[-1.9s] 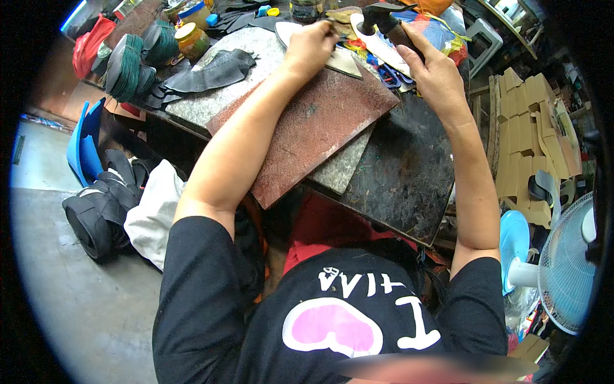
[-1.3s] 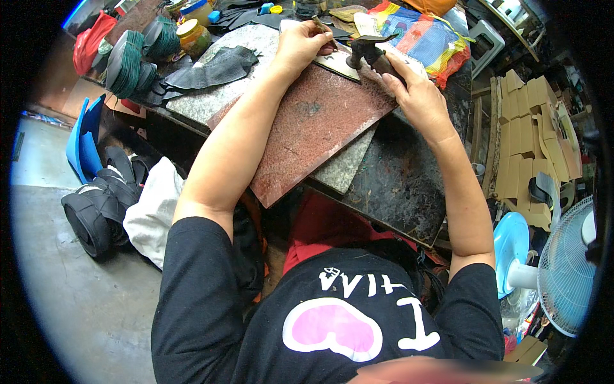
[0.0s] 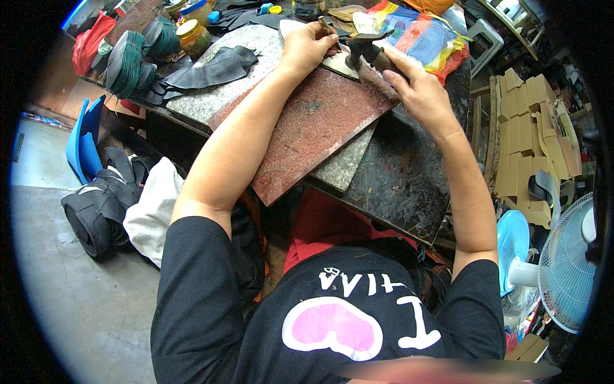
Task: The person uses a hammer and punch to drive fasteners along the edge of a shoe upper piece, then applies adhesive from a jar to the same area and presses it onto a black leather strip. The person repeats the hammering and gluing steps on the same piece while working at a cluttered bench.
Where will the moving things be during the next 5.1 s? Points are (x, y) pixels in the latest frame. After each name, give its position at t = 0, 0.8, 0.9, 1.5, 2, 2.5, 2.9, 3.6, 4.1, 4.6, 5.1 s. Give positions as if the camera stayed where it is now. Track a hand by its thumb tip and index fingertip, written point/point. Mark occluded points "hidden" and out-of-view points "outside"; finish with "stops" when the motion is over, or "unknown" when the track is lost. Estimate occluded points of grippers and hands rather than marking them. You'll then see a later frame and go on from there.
claw hammer with dark handle: (374, 54) (393, 32) (386, 45) (378, 61) (438, 18) (484, 17) (433, 92) (446, 138) (446, 138) hidden hidden
small metal hole punch: (326, 27) (346, 29) (340, 30) (328, 28) (349, 32) (351, 33) (323, 24) (348, 71) (369, 124) (365, 105) (320, 96)
curved cream perforated template: (336, 61) (341, 63) (341, 63) (334, 62) (343, 66) (343, 66) (334, 55) (393, 132) (396, 136) (398, 116) (377, 115)
curved black leather strip: hidden hidden hidden hidden hidden hidden hidden hidden (384, 150) (377, 141) (369, 133)
left hand: (337, 37)/(336, 35) (349, 42)/(344, 35) (346, 40)/(341, 32) (338, 35)/(338, 36) (352, 42)/(344, 33) (351, 45)/(348, 35) (333, 30)/(334, 30) (394, 53)/(399, 59) (393, 135)/(384, 133) (399, 131)/(374, 119) (352, 126)/(331, 113)
right hand: (385, 69)/(386, 48) (392, 49)/(399, 25) (389, 67)/(393, 43) (386, 79)/(389, 59) (435, 42)/(433, 12) (459, 30)/(462, 2) (437, 116)/(441, 86) (425, 152)/(426, 152) (444, 162)/(433, 149) (407, 173)/(422, 141) (415, 127)/(397, 119)

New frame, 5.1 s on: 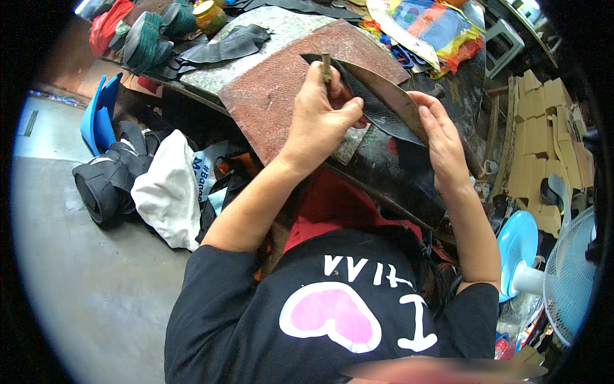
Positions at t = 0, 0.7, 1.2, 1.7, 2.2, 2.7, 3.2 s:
small metal hole punch: (326, 68) (319, 73) (289, 72) (247, 86) (255, 84) (233, 76) (160, 45)
curved cream perforated template: (386, 94) (431, 94) (417, 87) (402, 70) stops
curved black leather strip: (379, 113) (382, 131) (350, 120) (345, 95) (353, 104) (346, 101) (228, 43)
left hand: (357, 99)/(336, 84) (351, 97)/(328, 86) (325, 91)/(304, 86) (286, 91)/(263, 87) (298, 96)/(278, 100) (274, 69)/(250, 71) (180, 47)/(160, 50)
right hand: (422, 105)/(404, 97) (445, 107)/(435, 87) (427, 130)/(431, 102) (426, 110)/(424, 106) (426, 87)/(418, 84) (428, 94)/(418, 94) (410, 99)/(401, 80)

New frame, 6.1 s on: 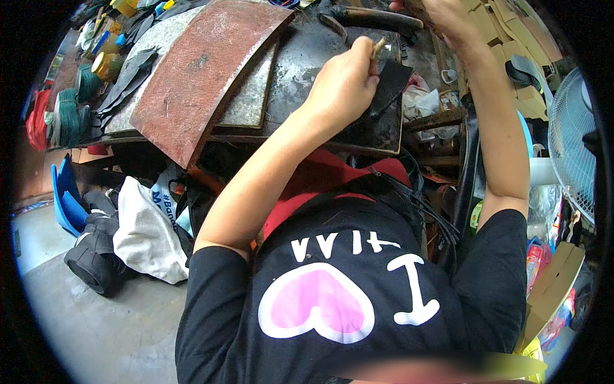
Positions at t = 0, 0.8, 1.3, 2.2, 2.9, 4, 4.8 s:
small metal hole punch: (377, 48) (299, 149) (266, 85) hidden hidden hidden (132, 11)
curved cream perforated template: hidden (336, 80) (336, 102) stops
curved black leather strip: (389, 86) (331, 122) stops
yellow glue jar: (107, 65) (107, 65) (107, 65) (107, 65) (130, 26) (160, 26) (165, 28)
left hand: (373, 79)/(364, 59) (297, 143)/(288, 141) (273, 98)/(249, 91) outside (128, 15)/(115, 17) (170, 10)/(153, 6) (140, 3)/(135, 21)
right hand: outside (388, 107)/(369, 61) (382, 107)/(354, 73) (292, 40)/(289, 2) (191, 21)/outside (161, 48)/(157, 23) (172, 5)/(157, 6)

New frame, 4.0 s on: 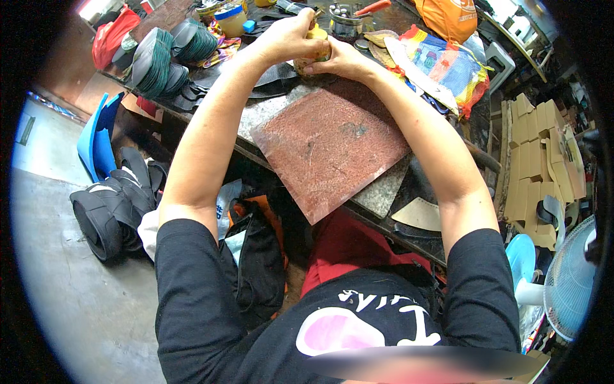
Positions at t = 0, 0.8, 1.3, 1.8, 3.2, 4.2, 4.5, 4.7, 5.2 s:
small metal hole punch: hidden (289, 10) (285, 9) (301, 14) (318, 71) (339, 73) stops
stained U-shaped template: (380, 37) hidden hidden hidden (377, 118) (367, 130) stops
yellowed perforated toe template: hidden hidden hidden hidden (409, 128) (406, 143) (405, 147) (405, 147) hidden
left hand: (330, 42)/(311, 22) (308, 11)/(282, 21) (309, 11)/(281, 17) (321, 23)/(296, 20) (340, 81)/(324, 82) (345, 99)/(333, 85) stops
right hand: (302, 74)/(303, 41) (330, 36)/(315, 25) (326, 37)/(314, 36) (355, 40)/(344, 43) (391, 134)/(389, 90) (392, 155)/(369, 144) (397, 112)/(378, 106) (395, 118)/(378, 111) (375, 124)/(363, 99)

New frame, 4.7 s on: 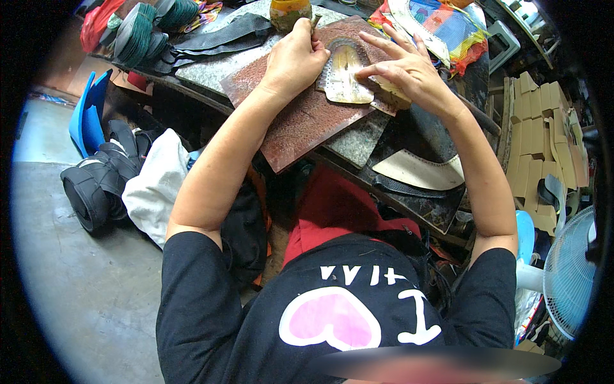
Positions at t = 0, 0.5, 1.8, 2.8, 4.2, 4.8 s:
small metal hole punch: (315, 23) (314, 24) (358, 49) (350, 25) stops
stained U-shaped template: (347, 73) (345, 73) (449, 23) stops
yellowed perforated toe template: (389, 96) hidden (382, 86) (368, 85) stops
left hand: (323, 49)/(309, 37) (321, 51)/(309, 37) (357, 81)/(342, 51) (351, 56)/(343, 38) (347, 52)/(341, 35) (348, 50)/(343, 35)
right hand: (376, 64)/(359, 60) (355, 71)/(344, 48) (451, 37)/(464, 16) (375, 93)/(365, 72) (402, 122)/(400, 86) (385, 134)/(387, 96)

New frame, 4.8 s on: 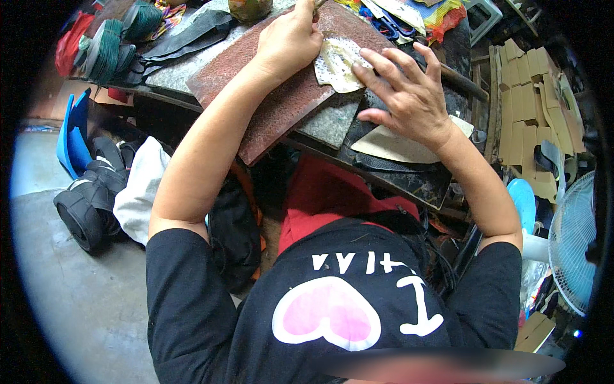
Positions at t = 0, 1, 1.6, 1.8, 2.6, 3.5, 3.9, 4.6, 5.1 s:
small metal hole punch: (318, 4) (318, 5) (317, 5) (317, 5) (310, 1) outside outside outside (317, 11)
yellow glue jar: (250, 8) (250, 8) (250, 8) (250, 8) (250, 8) (250, 8) outside outside outside
left hand: (313, 30)/(307, 15) (313, 29)/(308, 15) (314, 28)/(308, 15) (314, 28)/(308, 15) (314, 30)/(306, 16) outside outside outside (319, 45)/(306, 18)
right hand: (362, 110)/(359, 70) (371, 120)/(364, 93) (356, 75)/(349, 48) (365, 94)/(366, 65) (349, 98)/(337, 60) (365, 10)/outside outside outside (389, 79)/(372, 59)

